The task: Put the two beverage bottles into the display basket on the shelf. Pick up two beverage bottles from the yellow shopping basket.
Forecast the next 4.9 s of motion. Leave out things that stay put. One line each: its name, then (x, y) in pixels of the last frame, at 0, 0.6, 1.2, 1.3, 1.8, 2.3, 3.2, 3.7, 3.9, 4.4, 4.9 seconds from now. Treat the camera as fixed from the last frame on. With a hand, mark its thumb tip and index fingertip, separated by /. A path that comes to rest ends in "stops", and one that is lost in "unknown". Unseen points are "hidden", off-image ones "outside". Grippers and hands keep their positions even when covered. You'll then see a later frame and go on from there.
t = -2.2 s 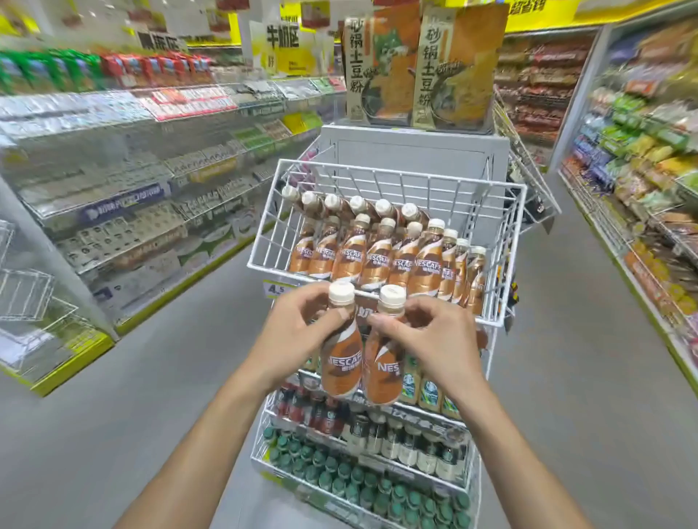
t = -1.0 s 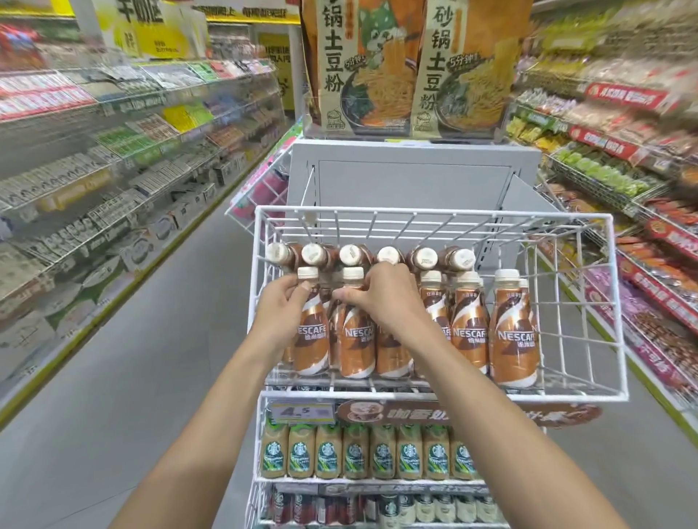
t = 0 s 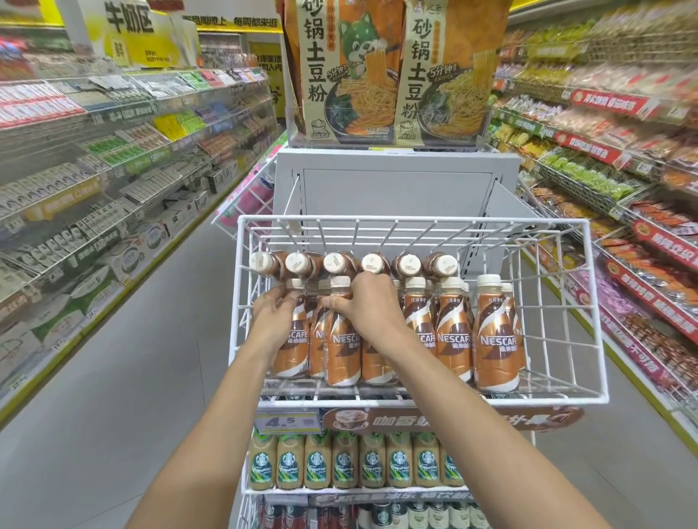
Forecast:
brown Nescafe coffee bottle: (341, 338) (523, 495) stops
left hand: (293, 291)/(284, 286) (326, 364)/(308, 329) outside outside unknown
right hand: (321, 300)/(360, 307) (347, 324)/(362, 295) outside outside unknown

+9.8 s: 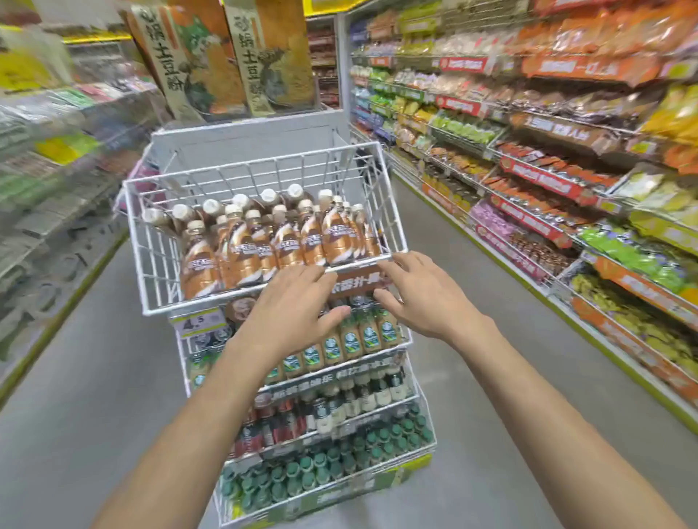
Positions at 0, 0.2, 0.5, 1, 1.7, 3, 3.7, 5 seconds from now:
left hand: (351, 306)/(333, 278) (500, 385)/(479, 335) outside outside outside outside outside outside
right hand: (377, 286)/(382, 261) (533, 368)/(537, 333) outside outside outside outside outside outside

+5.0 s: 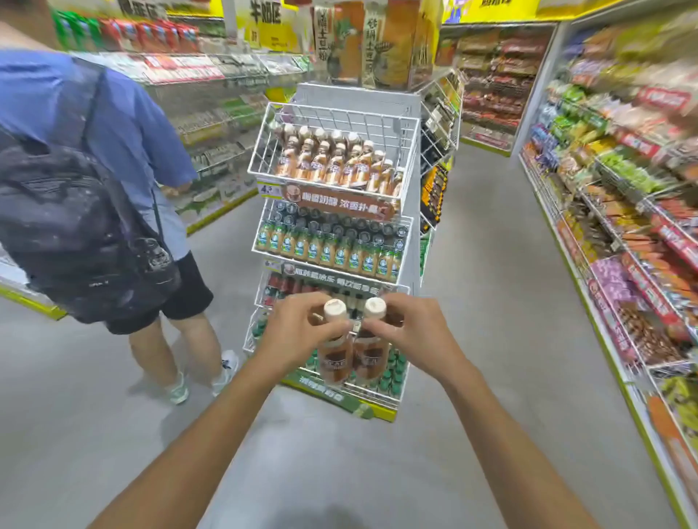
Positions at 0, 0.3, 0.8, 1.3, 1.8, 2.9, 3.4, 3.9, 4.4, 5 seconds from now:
brown Nescafe coffee bottle: (335, 345) (309, 268) (290, 179) (282, 144) (281, 147) (271, 158) (266, 150) (272, 151) stops
brown Nescafe coffee bottle: (371, 342) (337, 270) (314, 190) (301, 148) (305, 155) (291, 156) stops
left hand: (351, 324)/(343, 318) (321, 247)/(313, 248) (299, 159)/(295, 160) (295, 128)/(285, 132) (287, 137)/(286, 132) (278, 143)/(271, 146) (275, 137)/(270, 138) (315, 173)/(321, 163) (443, 337)/(465, 324) outside
right hand: (363, 321)/(378, 323) (329, 251)/(338, 252) (308, 167)/(317, 173) (300, 129)/(304, 136) (298, 140)/(312, 149) (286, 140)/(301, 147) (290, 134)/(302, 143) (323, 167)/(342, 162) (464, 352)/(507, 359) outside

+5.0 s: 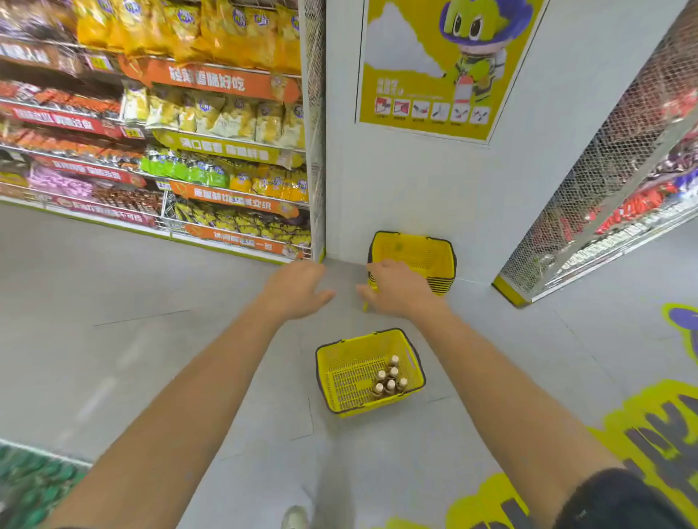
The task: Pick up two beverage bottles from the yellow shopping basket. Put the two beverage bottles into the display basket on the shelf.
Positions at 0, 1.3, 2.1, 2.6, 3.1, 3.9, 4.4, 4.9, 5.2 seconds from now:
brown Nescafe coffee bottle: (381, 377) (381, 377) (378, 370) (370, 330) (284, 265) outside hidden hidden hidden
brown Nescafe coffee bottle: (394, 363) (394, 363) (389, 361) (379, 318) (296, 236) outside hidden hidden hidden
left hand: (332, 291)/(318, 274) (402, 354)/(392, 355) (381, 372)/(376, 369) (374, 331)/(369, 329) (281, 263)/(275, 258) outside unknown
right hand: (358, 288)/(369, 271) (421, 352)/(424, 351) (388, 362)/(393, 359) (378, 320)/(379, 319) (284, 225)/(281, 219) outside unknown

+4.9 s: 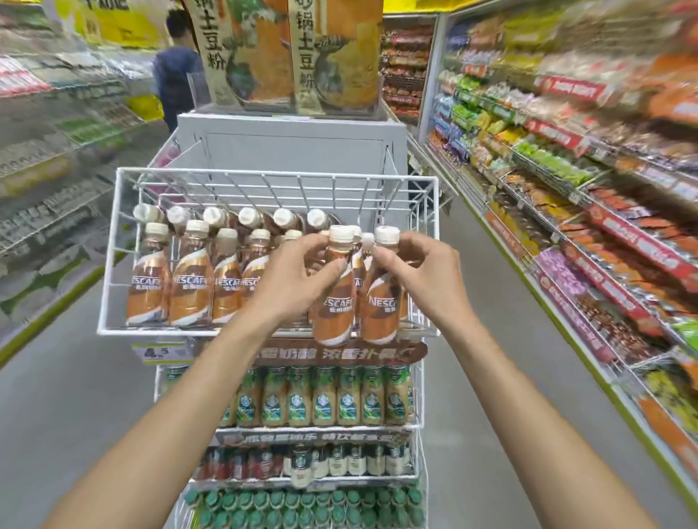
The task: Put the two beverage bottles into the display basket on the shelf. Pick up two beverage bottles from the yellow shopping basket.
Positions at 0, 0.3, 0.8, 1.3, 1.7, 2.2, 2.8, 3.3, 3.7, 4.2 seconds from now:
brown Nescafe coffee bottle: (336, 289) (327, 286) (309, 276) (304, 279) (304, 280) (354, 286) hidden hidden hidden hidden
brown Nescafe coffee bottle: (381, 289) (385, 284) (399, 281) (400, 282) (401, 284) (401, 281) hidden hidden hidden hidden
left hand: (343, 262)/(345, 236) (334, 268)/(336, 257) (319, 250)/(295, 229) (312, 250)/(291, 230) (311, 255)/(294, 236) (369, 293)/(351, 264) outside unknown
right hand: (371, 251)/(378, 250) (373, 257)/(393, 277) (385, 252)/(394, 260) (392, 251)/(403, 256) (391, 260)/(406, 256) (388, 288)/(407, 282) outside unknown

